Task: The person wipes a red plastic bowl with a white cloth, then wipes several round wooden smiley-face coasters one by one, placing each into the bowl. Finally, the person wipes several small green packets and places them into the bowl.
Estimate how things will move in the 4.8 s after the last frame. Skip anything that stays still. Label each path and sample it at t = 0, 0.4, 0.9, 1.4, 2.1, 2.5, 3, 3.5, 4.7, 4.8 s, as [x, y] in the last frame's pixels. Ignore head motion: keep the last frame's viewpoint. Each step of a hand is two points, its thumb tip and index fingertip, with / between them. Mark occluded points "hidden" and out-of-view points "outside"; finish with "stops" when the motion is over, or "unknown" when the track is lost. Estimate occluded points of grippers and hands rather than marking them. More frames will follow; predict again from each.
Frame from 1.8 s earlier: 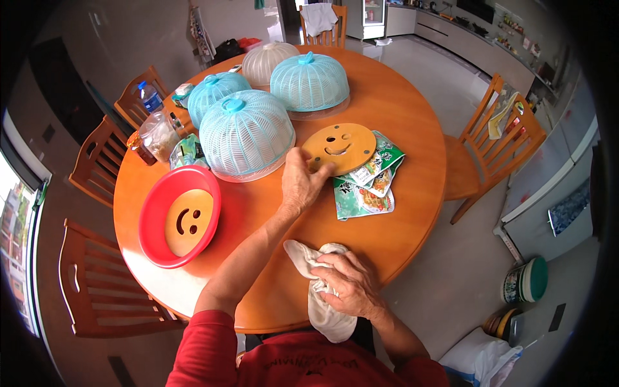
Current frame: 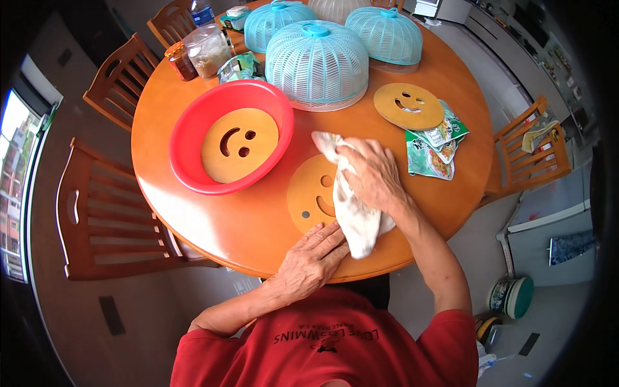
white cloth: [356, 201] [300, 217] [359, 203] [373, 229] [348, 253] [357, 229] [363, 215] [364, 191] [371, 192] [360, 172]
round wooden smiley-face coaster: [329, 193] [336, 193] [331, 197] [334, 199] [349, 192] [347, 182] [344, 183] [341, 182] [337, 255] [331, 243]
left hand: [338, 259]/[349, 241] [339, 270]/[344, 257] [349, 263]/[353, 244] [320, 223]/[333, 198] [312, 190]/[321, 154] [322, 209]/[318, 156] [332, 223]/[318, 157] [331, 219]/[332, 177] [311, 281]/[321, 267] [309, 269]/[311, 253]
right hand: [349, 173]/[342, 150] [311, 231]/[290, 229] [354, 188]/[341, 168] [373, 217]/[357, 203] [335, 244]/[319, 229] [356, 207]/[345, 190] [368, 190]/[356, 171] [371, 169]/[364, 148] [377, 177]/[375, 155] [351, 178]/[353, 150]

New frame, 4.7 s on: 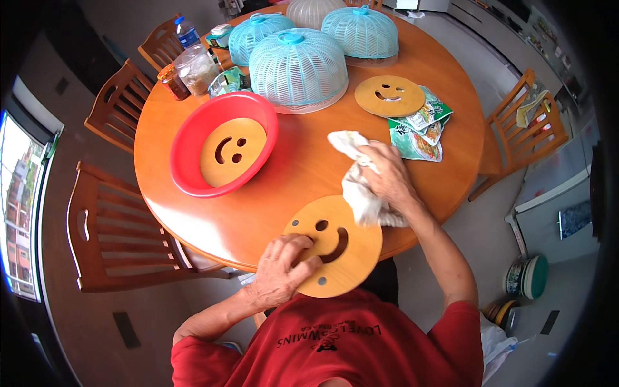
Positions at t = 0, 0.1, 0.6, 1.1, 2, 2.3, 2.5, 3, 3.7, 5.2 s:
white cloth: [362, 184] [349, 166] [341, 270] [305, 207] [320, 237] [345, 211] [367, 205] [333, 207] [359, 174] [315, 185]
round wooden smiley-face coaster: [331, 245] [319, 231] [312, 153] [330, 171] [329, 174] [344, 179] [356, 184] [331, 178] [334, 184] [344, 189]
left hand: [310, 274]/[317, 259] [304, 261]/[303, 244] [290, 158]/[288, 138] [288, 171]/[308, 169] [273, 168]/[319, 168] [319, 180]/[322, 161] [338, 194]/[334, 160] [300, 170]/[313, 157] [304, 172]/[316, 157] [288, 163]/[327, 166]
right hand: [365, 169]/[361, 148] [341, 172]/[340, 146] [354, 277]/[331, 273] [301, 189]/[289, 167] [311, 217]/[302, 198] [349, 190]/[343, 171] [373, 192]/[368, 170] [339, 191]/[325, 170] [367, 157]/[364, 131] [322, 208]/[304, 189]

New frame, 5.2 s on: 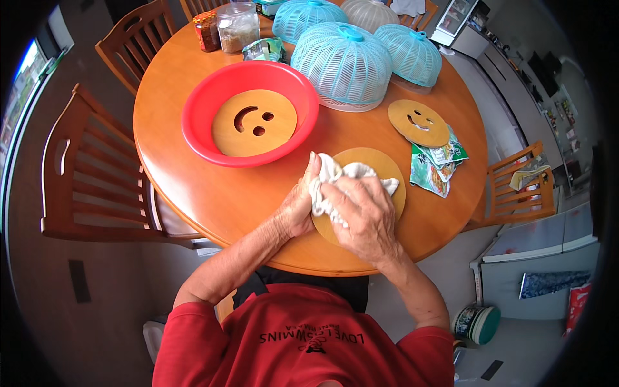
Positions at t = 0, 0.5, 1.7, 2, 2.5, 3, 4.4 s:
white cloth: [339, 186] [338, 172] [337, 176] [373, 155] [360, 208] [327, 181] [400, 202]
left hand: [313, 155]/[347, 169] [311, 154]/[341, 160] [305, 150]/[341, 162] [341, 171]/[346, 159] [333, 166]/[336, 153] [306, 152]/[344, 163] [336, 173]/[329, 147]
right hand: [337, 210]/[328, 186] [333, 194]/[324, 169] [333, 185]/[323, 163] [382, 172]/[381, 147] [366, 225]/[371, 197] [327, 200]/[323, 169] [411, 206]/[407, 189]

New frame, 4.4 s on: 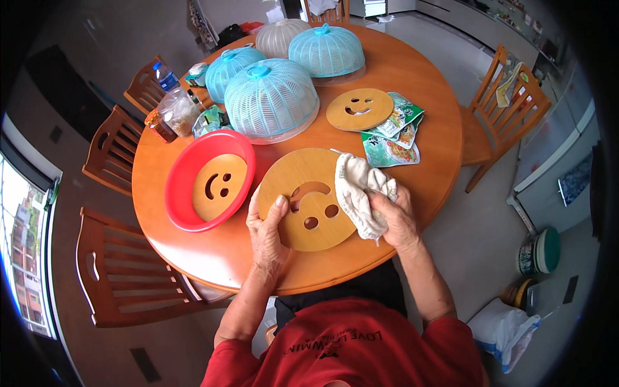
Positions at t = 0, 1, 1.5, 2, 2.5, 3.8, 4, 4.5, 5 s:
white cloth: [362, 193] [376, 206] [380, 178] [331, 277] [310, 167] [344, 215] [347, 211] [358, 205] [351, 206]
round wooden smiley-face coaster: [309, 199] [318, 193] [309, 180] [303, 162] [320, 176] [216, 182] [218, 186] stops
left hand: [285, 200]/[274, 180] [306, 193]/[295, 166] [268, 172]/[268, 165] [272, 167]/[272, 160] [287, 181]/[296, 173] [192, 178]/[193, 174] [192, 182]/[186, 173] [316, 138]/[307, 128] [334, 114]/[334, 119]
right hand: [372, 192]/[365, 177] [383, 212]/[372, 181] [388, 190]/[373, 163] [342, 274]/[329, 255] [332, 190]/[318, 155] [362, 230]/[346, 204] [363, 226]/[353, 200] [370, 221]/[365, 195] [359, 227]/[358, 196]

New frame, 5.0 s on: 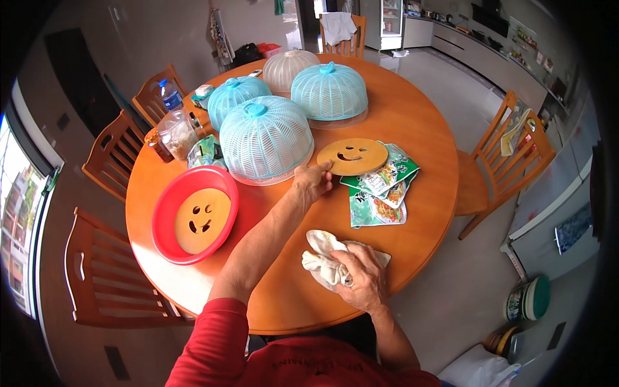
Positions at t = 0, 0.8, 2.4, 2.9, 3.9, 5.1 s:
white cloth: [329, 259] [331, 242] [334, 250] [321, 252] [317, 289] [289, 268]
round wooden smiley-face coaster: [352, 157] [290, 266] [288, 266] [287, 266] [282, 266] [293, 248]
left hand: [328, 160]/[327, 164] [260, 254]/[267, 256] [304, 316]/[299, 288] [302, 318]/[299, 291] [287, 311]/[283, 290] [270, 259]/[271, 232]
right hand: [335, 280]/[336, 252] [338, 261]/[342, 236] [333, 249]/[340, 236] [314, 248]/[319, 236] [323, 293]/[317, 277] [291, 282]/[281, 269]

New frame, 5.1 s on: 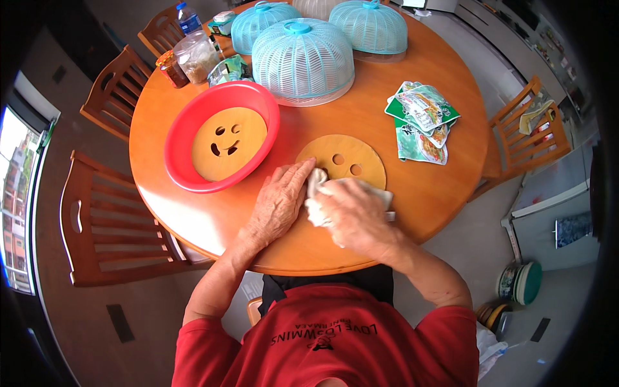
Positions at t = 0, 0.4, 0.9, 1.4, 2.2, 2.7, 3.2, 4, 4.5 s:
white cloth: [329, 199] [363, 164] [328, 180] [343, 183] [346, 184] [338, 166] [349, 138] [302, 134] [363, 182]
round wooden smiley-face coaster: [341, 175] [337, 177] [342, 178] [338, 178] [343, 228] [333, 173] [330, 174] [329, 182] [331, 174]
left hand: [304, 190]/[310, 158] [303, 192]/[309, 161] [303, 191]/[300, 151] [318, 206]/[310, 163] [341, 281]/[355, 242] [315, 177]/[312, 161] [287, 155]/[312, 168] [312, 173]/[313, 168] [306, 162]/[315, 172]
right hand: [330, 216]/[320, 200] [362, 157]/[365, 142] [328, 196]/[328, 177] [347, 178]/[344, 160] [348, 179]/[348, 162] [346, 186]/[358, 148] [360, 132]/[366, 119] [308, 150]/[310, 131] [366, 191]/[376, 173]

